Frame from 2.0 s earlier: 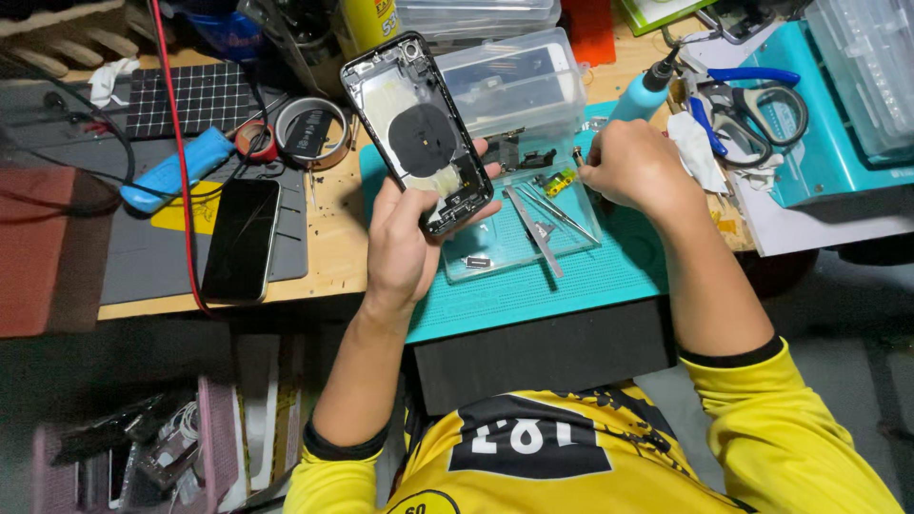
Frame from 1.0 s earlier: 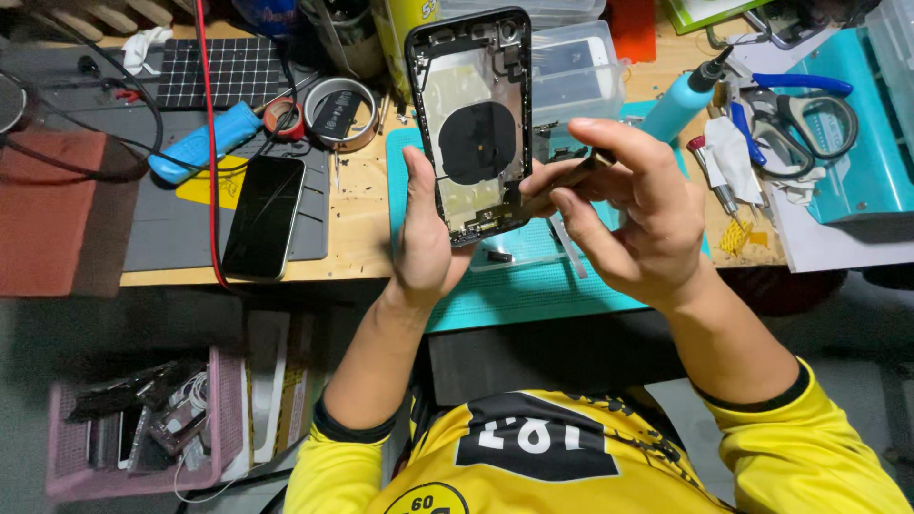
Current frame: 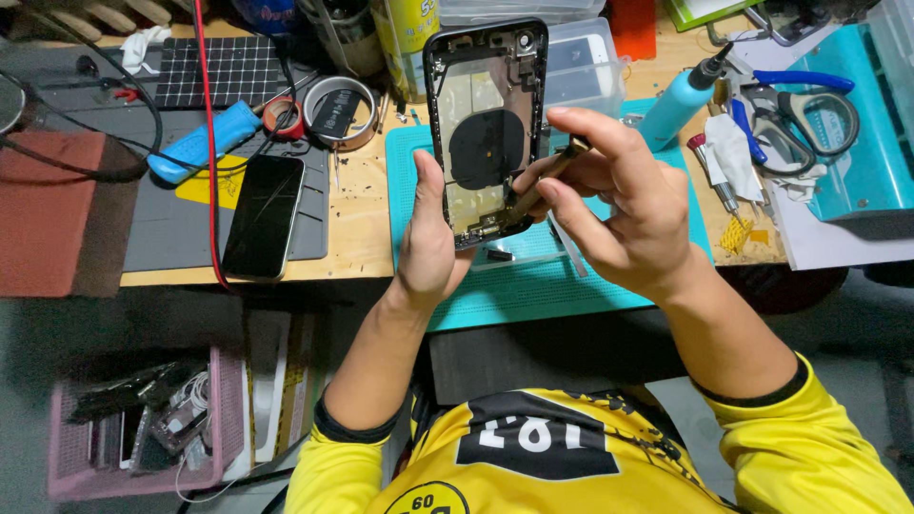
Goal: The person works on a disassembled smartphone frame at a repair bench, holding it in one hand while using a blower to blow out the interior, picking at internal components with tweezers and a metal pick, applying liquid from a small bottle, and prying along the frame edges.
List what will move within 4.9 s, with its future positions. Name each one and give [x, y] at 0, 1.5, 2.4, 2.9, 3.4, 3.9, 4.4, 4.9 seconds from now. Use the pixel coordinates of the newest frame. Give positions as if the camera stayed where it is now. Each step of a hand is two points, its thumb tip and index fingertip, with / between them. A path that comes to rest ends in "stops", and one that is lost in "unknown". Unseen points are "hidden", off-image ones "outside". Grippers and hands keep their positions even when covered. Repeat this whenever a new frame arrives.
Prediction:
open black smartphone frame: [486, 133] [474, 134] [471, 128] stops
bronze precision screwdriver: [544, 177] [506, 147] [505, 137] [505, 135] [510, 136] stops
left hand: [421, 156]/[503, 143] [425, 142]/[501, 132] [420, 137]/[496, 123] [415, 135]/[490, 119] [415, 135]/[490, 117] [414, 135]/[495, 119] [415, 137]/[501, 125] [417, 136]/[502, 128]
right hand: [549, 184]/[560, 111] [490, 176]/[489, 107] [494, 172]/[484, 95] [498, 171]/[489, 88] [501, 176]/[497, 76] stops

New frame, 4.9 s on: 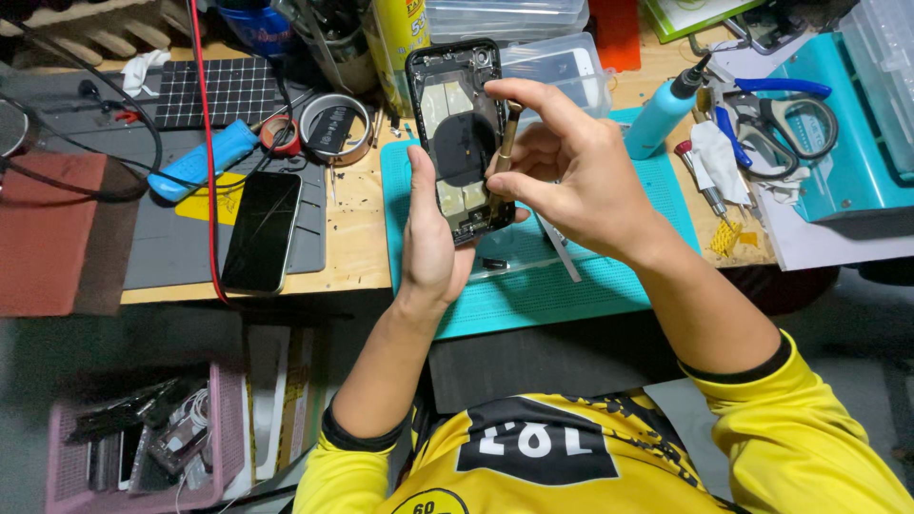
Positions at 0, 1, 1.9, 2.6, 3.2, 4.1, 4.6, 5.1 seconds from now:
open black smartphone frame: [460, 141] [467, 142] [459, 142] [390, 151] [385, 148] [472, 134] [478, 138] [478, 139]
bronze precision screwdriver: [506, 148] [502, 152] [499, 156] [523, 149] [493, 171] [509, 179] [500, 174] [497, 165]
left hand: [410, 151]/[493, 141] [420, 155]/[483, 131] [414, 157]/[476, 141] [340, 168]/[427, 143] [333, 166]/[421, 141] [415, 155]/[475, 142] [422, 161]/[482, 147] [424, 157]/[481, 143]
right hand: [494, 185]/[490, 89] [485, 194]/[483, 95] [489, 203]/[480, 91] [511, 173]/[517, 155] [490, 187]/[504, 172] [493, 200]/[498, 125] [488, 197]/[492, 118] [480, 186]/[483, 107]

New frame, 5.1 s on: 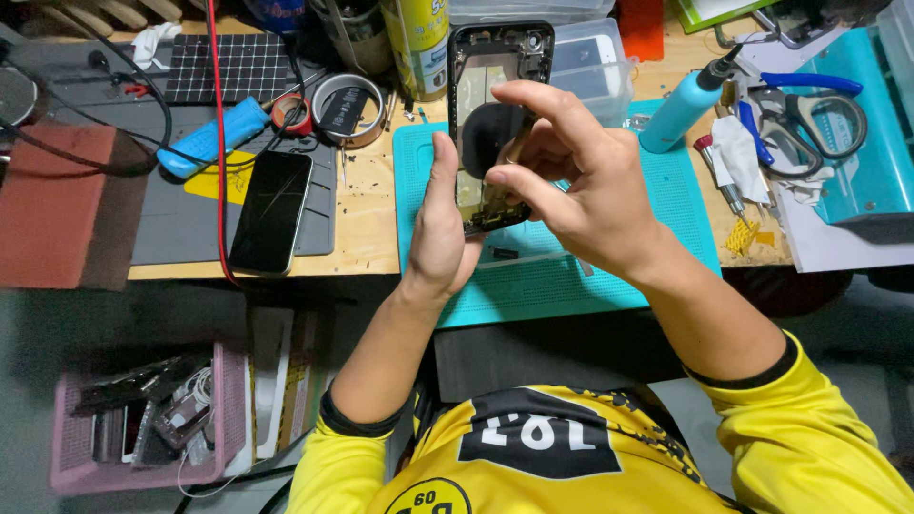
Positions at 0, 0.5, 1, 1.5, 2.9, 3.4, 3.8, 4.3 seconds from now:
open black smartphone frame: [494, 124] [494, 123] [495, 127] [493, 141] [473, 129] [478, 125] stops
bronze precision screwdriver: [513, 151] [515, 148] [512, 149] [502, 151] [496, 145] [497, 137] stops
left hand: [438, 142]/[496, 128] [436, 137]/[495, 128] [440, 141]/[497, 131] [446, 151]/[499, 147] [430, 147]/[486, 127] [433, 139]/[483, 114] stops
right hand: [495, 172]/[501, 90] [498, 168]/[504, 87] [493, 169]/[499, 92] [482, 178]/[475, 116] [479, 181]/[478, 99] [483, 175]/[476, 88] stops

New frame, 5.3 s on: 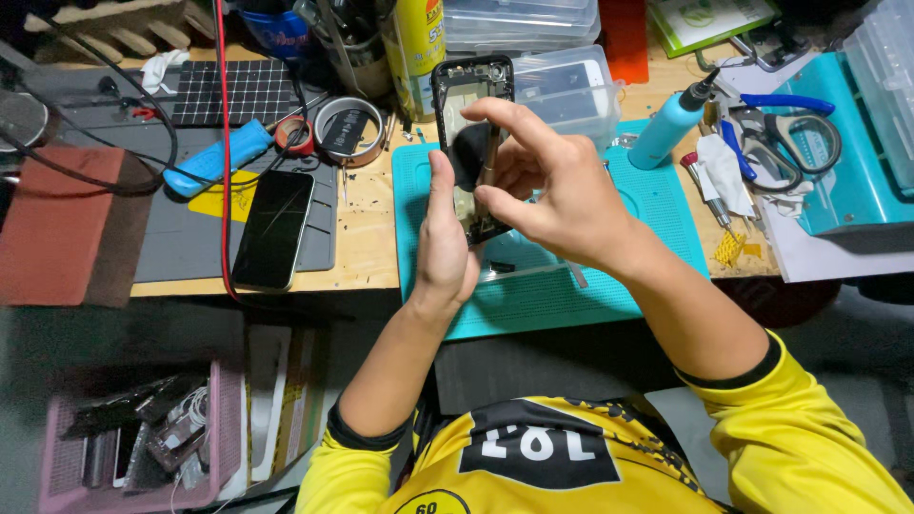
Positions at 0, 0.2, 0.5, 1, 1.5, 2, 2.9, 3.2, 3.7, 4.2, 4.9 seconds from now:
open black smartphone frame: [473, 147] [471, 148] [472, 146] [471, 145] [473, 145] [463, 143] [443, 132] [444, 132] [410, 140] [433, 146] [515, 147]
bronze precision screwdriver: [487, 163] [488, 163] [491, 163] [494, 159] [494, 163] [500, 160] [507, 176] [518, 171] [509, 172] [556, 138] [614, 183]
left hand: [432, 162]/[475, 139] [429, 162]/[480, 141] [433, 160]/[477, 136] [431, 159]/[485, 139] [430, 159]/[483, 139] [417, 158]/[492, 146] [398, 148]/[468, 128] [397, 151]/[465, 129] [360, 158]/[440, 135] [388, 157]/[466, 140] [475, 151]/[550, 148]
right hand: [479, 199]/[469, 112] [480, 200]/[468, 110] [481, 201]/[469, 110] [482, 203]/[477, 102] [482, 208]/[474, 104] [487, 204]/[489, 90] [495, 200]/[501, 162] [503, 195]/[510, 156] [504, 195]/[518, 179] [549, 155]/[562, 145] [617, 192]/[632, 193]

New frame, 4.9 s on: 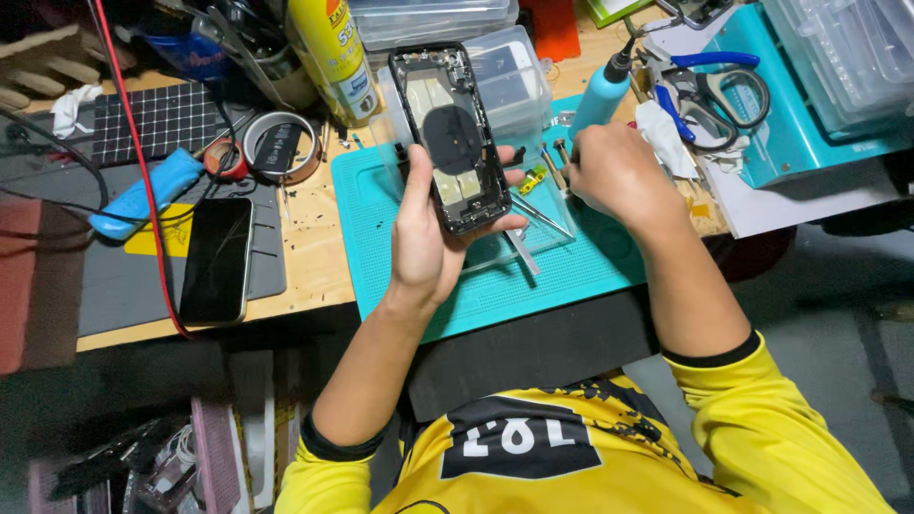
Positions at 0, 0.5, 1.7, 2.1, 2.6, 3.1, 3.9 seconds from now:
open black smartphone frame: [450, 138] [413, 133] [375, 128] [381, 129] [381, 131] [389, 132] [397, 129]
bronze precision screwdriver: [564, 160] [569, 187] stops
light blue squeeze bottle with needle tip: [601, 97] [607, 91] [503, 175] [514, 181] [517, 182] [509, 191] [508, 201]
left hand: [409, 149]/[486, 134] [364, 150]/[450, 126] [333, 156]/[411, 120] [338, 157]/[421, 125] [333, 156]/[423, 127] [340, 156]/[435, 130] [350, 156]/[442, 130]
right hand: [569, 168]/[583, 167] [576, 117]/[632, 96] [528, 205]/[515, 142] [533, 205]/[520, 156] [538, 204]/[525, 159] [530, 212]/[515, 167] [526, 224]/[507, 178]

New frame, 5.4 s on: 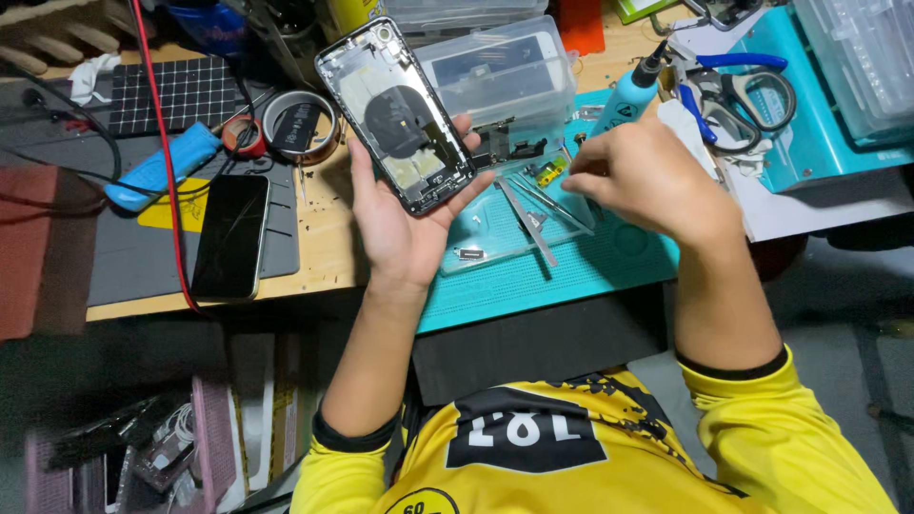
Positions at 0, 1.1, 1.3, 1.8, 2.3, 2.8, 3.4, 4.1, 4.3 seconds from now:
open black smartphone frame: [396, 119] [427, 131] [439, 133] [445, 128] [460, 126] [472, 131] [482, 144] [464, 154] [463, 154]
flat metal pry tool: [526, 223] [556, 135] [556, 140] [529, 123] [549, 136] [537, 163] [522, 182] [485, 203] [469, 207]
left hand: [347, 139]/[430, 105] [380, 150]/[462, 126] [389, 150]/[475, 130] [394, 144]/[475, 127] [398, 143]/[488, 136] [406, 149]/[480, 145] [404, 145]/[483, 148] [354, 133]/[440, 103] [364, 132]/[440, 104]
right hand: [568, 184]/[575, 169] [561, 144]/[557, 125] [564, 132]/[558, 129] [558, 133]/[551, 134] [564, 135]/[564, 124] [548, 175]/[528, 161] [540, 197]/[511, 178] [512, 215]/[481, 196] [501, 216]/[472, 204]

